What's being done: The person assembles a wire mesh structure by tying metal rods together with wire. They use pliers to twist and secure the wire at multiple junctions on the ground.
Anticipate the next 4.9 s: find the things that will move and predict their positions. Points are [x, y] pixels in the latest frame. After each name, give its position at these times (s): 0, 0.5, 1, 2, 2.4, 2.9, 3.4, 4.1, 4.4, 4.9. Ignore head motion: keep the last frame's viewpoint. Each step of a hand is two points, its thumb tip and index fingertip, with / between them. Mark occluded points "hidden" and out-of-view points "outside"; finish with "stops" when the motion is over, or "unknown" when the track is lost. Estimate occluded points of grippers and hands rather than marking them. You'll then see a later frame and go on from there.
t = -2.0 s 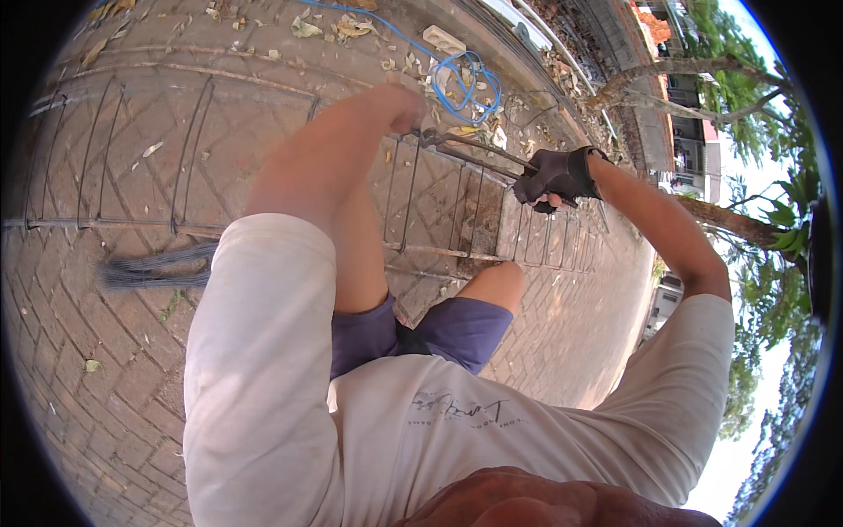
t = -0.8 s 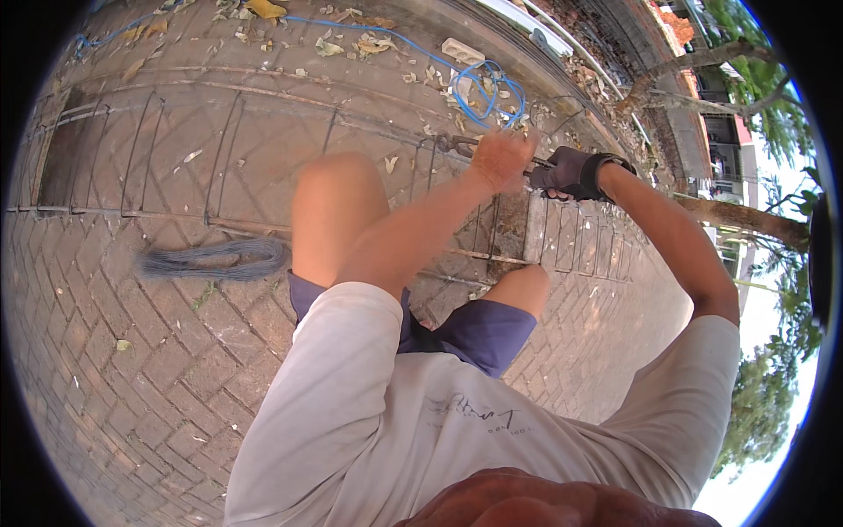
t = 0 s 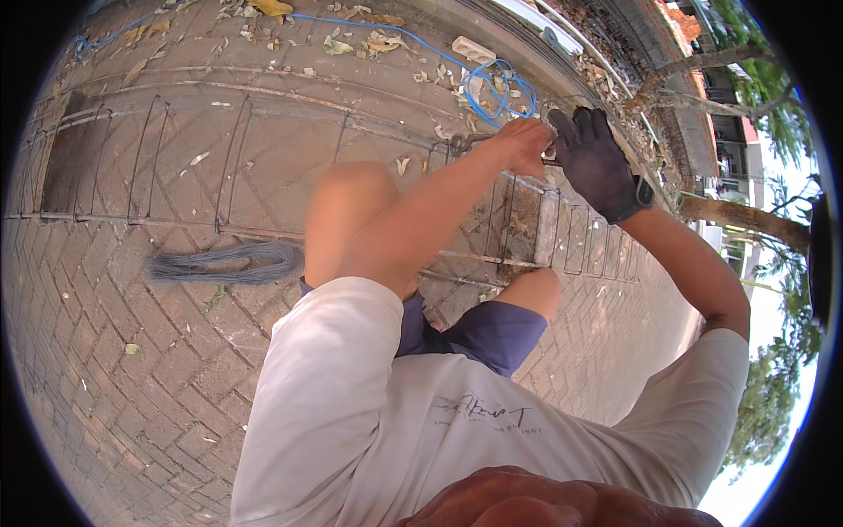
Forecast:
long metal pincer pliers: [490, 145] [493, 158] [491, 149] [525, 188] [541, 204] [486, 179] [500, 200] [464, 204] stops
small bunch of short tie wires: hidden hidden hidden [569, 141] [558, 143] [487, 101] [497, 249] [377, 324] [288, 344] [202, 315]
left hand: [528, 160]/[540, 147] [544, 187]/[548, 174] [560, 161]/[556, 132] [571, 164]/[580, 134] [547, 142]/[545, 134] [486, 87]/[486, 92] [501, 263]/[497, 268] [376, 341]/[376, 343] [282, 353]/[281, 351] [195, 318]/[193, 315]
right hand: [571, 151]/[569, 131] [557, 204]/[569, 209] [568, 168]/[581, 169] [562, 233]/[561, 253] [553, 261]/[544, 270] [471, 230]/[486, 206] [497, 234]/[488, 221] [398, 333]/[391, 302] [312, 350]/[311, 344] [215, 343]/[218, 336]

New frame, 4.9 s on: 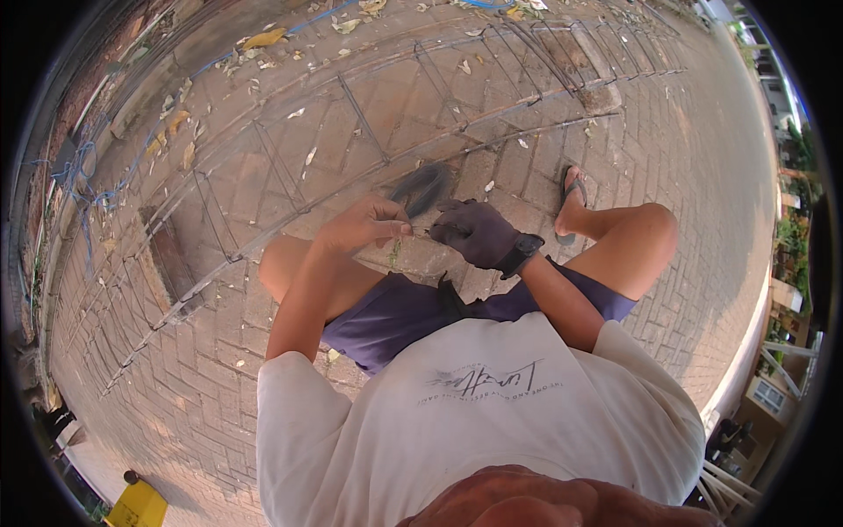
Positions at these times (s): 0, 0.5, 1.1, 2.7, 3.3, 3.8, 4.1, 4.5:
small bunch of short tie wires: [414, 227] [378, 236] hidden [445, 125] [444, 118] [458, 135] [468, 146] [481, 164]
left hand: [408, 234]/[403, 238] [382, 244]/[375, 246] [417, 138]/[417, 146] [458, 129]/[446, 131] [458, 124]/[446, 127] [411, 98]/[420, 116] [457, 127]/[449, 147] [489, 167]/[470, 166]
right hand: [438, 238]/[436, 234] [451, 217]/[454, 187] [542, 77]/[549, 62] [437, 97]/[436, 94] [444, 85]/[451, 91] [528, 78]/[532, 81] [531, 77]/[542, 72] [503, 164]/[494, 156]

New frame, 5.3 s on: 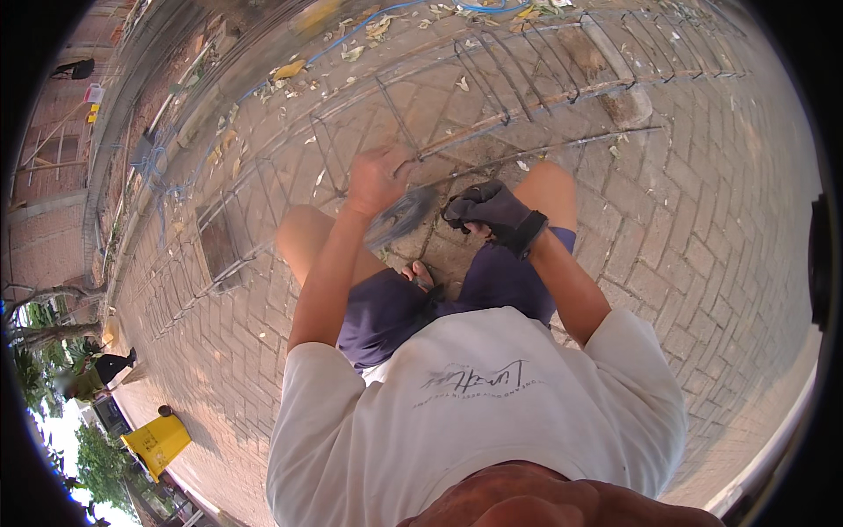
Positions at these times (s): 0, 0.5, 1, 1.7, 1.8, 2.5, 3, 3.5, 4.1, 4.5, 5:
small bunch of short tie wires: [402, 166] [391, 151] [399, 139] [409, 162] hidden hidden hidden hidden hidden hidden hidden
single piece of tie wire: [445, 213] [477, 179] [428, 156] [423, 159] [421, 158] [425, 153] [425, 154] [424, 154] [427, 164] stops
left hand: [412, 162]/[409, 156] [405, 151]/[397, 145] [407, 138]/[408, 142] [418, 162]/[418, 157] [424, 157]/[424, 152] [426, 156]/[426, 148] [425, 142]/[406, 136] [421, 143]/[408, 149] [414, 174]/[401, 169] [399, 169]/[404, 167] [412, 168]/[409, 165]
right hand: [457, 206]/[453, 210] [484, 186]/[487, 183] [439, 166]/[437, 163] [425, 159]/[427, 166] [425, 159]/[427, 166] [425, 160]/[427, 165] [425, 160]/[427, 164] [424, 162]/[426, 165] [434, 169]/[437, 175] [438, 170]/[443, 177] [443, 177]/[451, 176]

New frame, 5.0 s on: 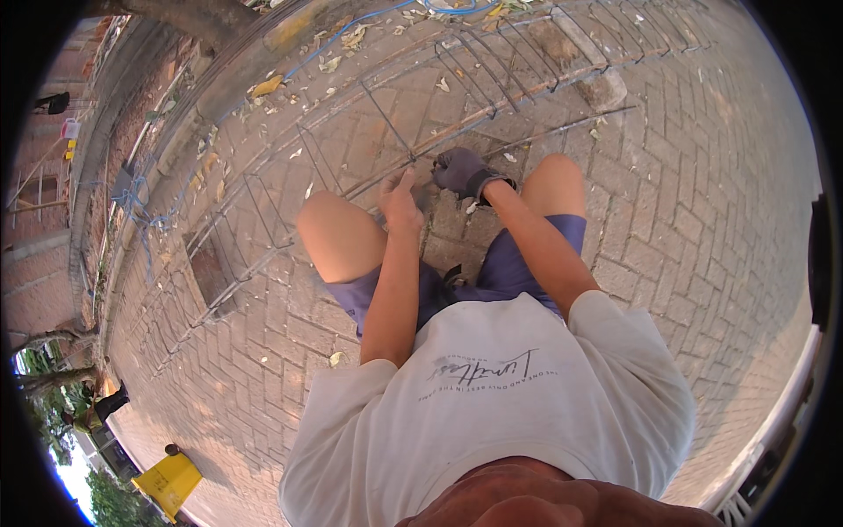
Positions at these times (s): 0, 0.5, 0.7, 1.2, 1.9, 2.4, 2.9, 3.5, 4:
long metal pincer pliers: [491, 65] [491, 65] [491, 65] [491, 65] [491, 65] [491, 65] [491, 65] [491, 65] [464, 67]
left hand: [405, 169]/[401, 167] [399, 165]/[390, 164] [408, 170]/[398, 171] [426, 155]/[414, 153] [427, 159]/[436, 153] [423, 164]/[428, 162] [400, 157]/[409, 162] [431, 156]/[427, 161] [411, 148]/[397, 150]
right hand: [436, 176]/[443, 174] [439, 182]/[444, 179] [441, 181]/[445, 178] [406, 185]/[411, 184] [417, 156]/[427, 160] [430, 140]/[439, 140] [457, 149]/[467, 138] [486, 95]/[503, 70] [482, 79]/[506, 54]

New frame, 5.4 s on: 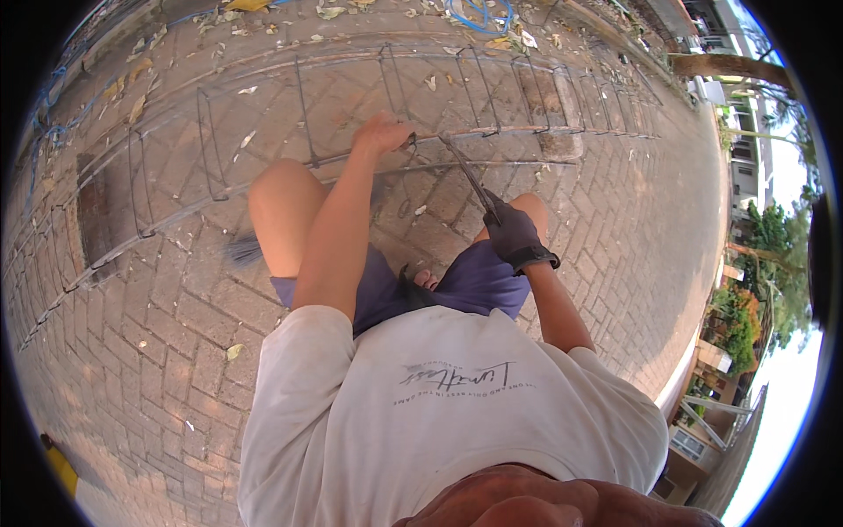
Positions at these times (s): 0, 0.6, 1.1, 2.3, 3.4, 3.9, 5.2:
long metal pincer pliers: [470, 178] [444, 178] [453, 181] [461, 163] [449, 183] [447, 191] [450, 84]
left hand: [410, 130]/[401, 142] [413, 127]/[395, 123] [487, 200]/[498, 183] [492, 192]/[498, 179] [465, 221]/[476, 214] [450, 224]/[455, 222] [347, 160]/[353, 159]
right hand: [486, 218]/[485, 206] [473, 220]/[481, 211] [498, 220]/[504, 235] [536, 192]/[541, 175] [483, 244]/[493, 223] [473, 258]/[477, 244] [440, 140]/[448, 110]

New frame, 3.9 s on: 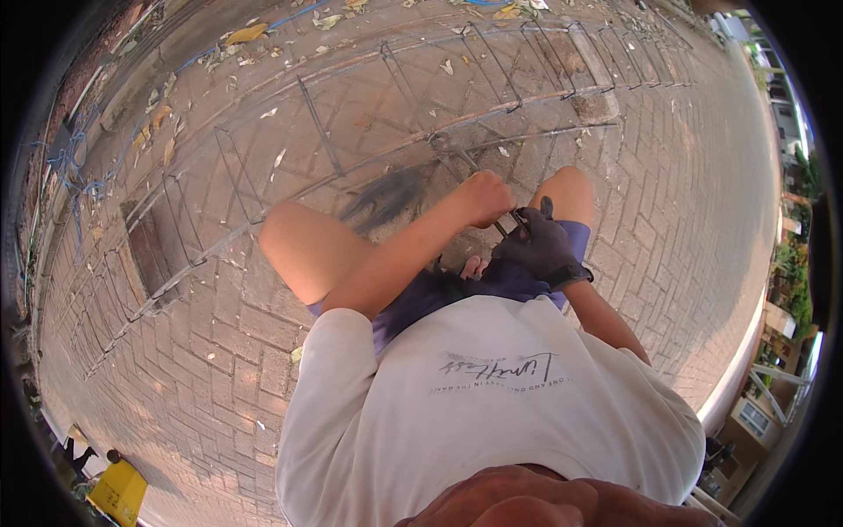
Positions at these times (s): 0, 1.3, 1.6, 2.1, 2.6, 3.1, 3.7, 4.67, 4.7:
long metal pincer pliers: [470, 178] [444, 69] [410, 64] [426, 71] stops
small bunch of short tie wires: hidden [384, 184] [346, 237] [351, 242] [351, 209] [321, 219] [268, 219] hidden hidden
left hand: [489, 208]/[494, 206] [369, 164]/[375, 162] [326, 224]/[332, 217] [335, 243]/[344, 239] [333, 208]/[341, 209] [313, 211]/[315, 215] [276, 206]/[286, 216] [194, 258]/[192, 264] [194, 258]/[192, 264]
right hand: [512, 242]/[517, 226] [459, 125]/[461, 94] [424, 103]/[430, 78] [379, 241]/[352, 214] [371, 199]/[378, 196] [339, 225]/[338, 193] [317, 255]/[319, 261] [431, 100]/[452, 79] [428, 102]/[448, 85]

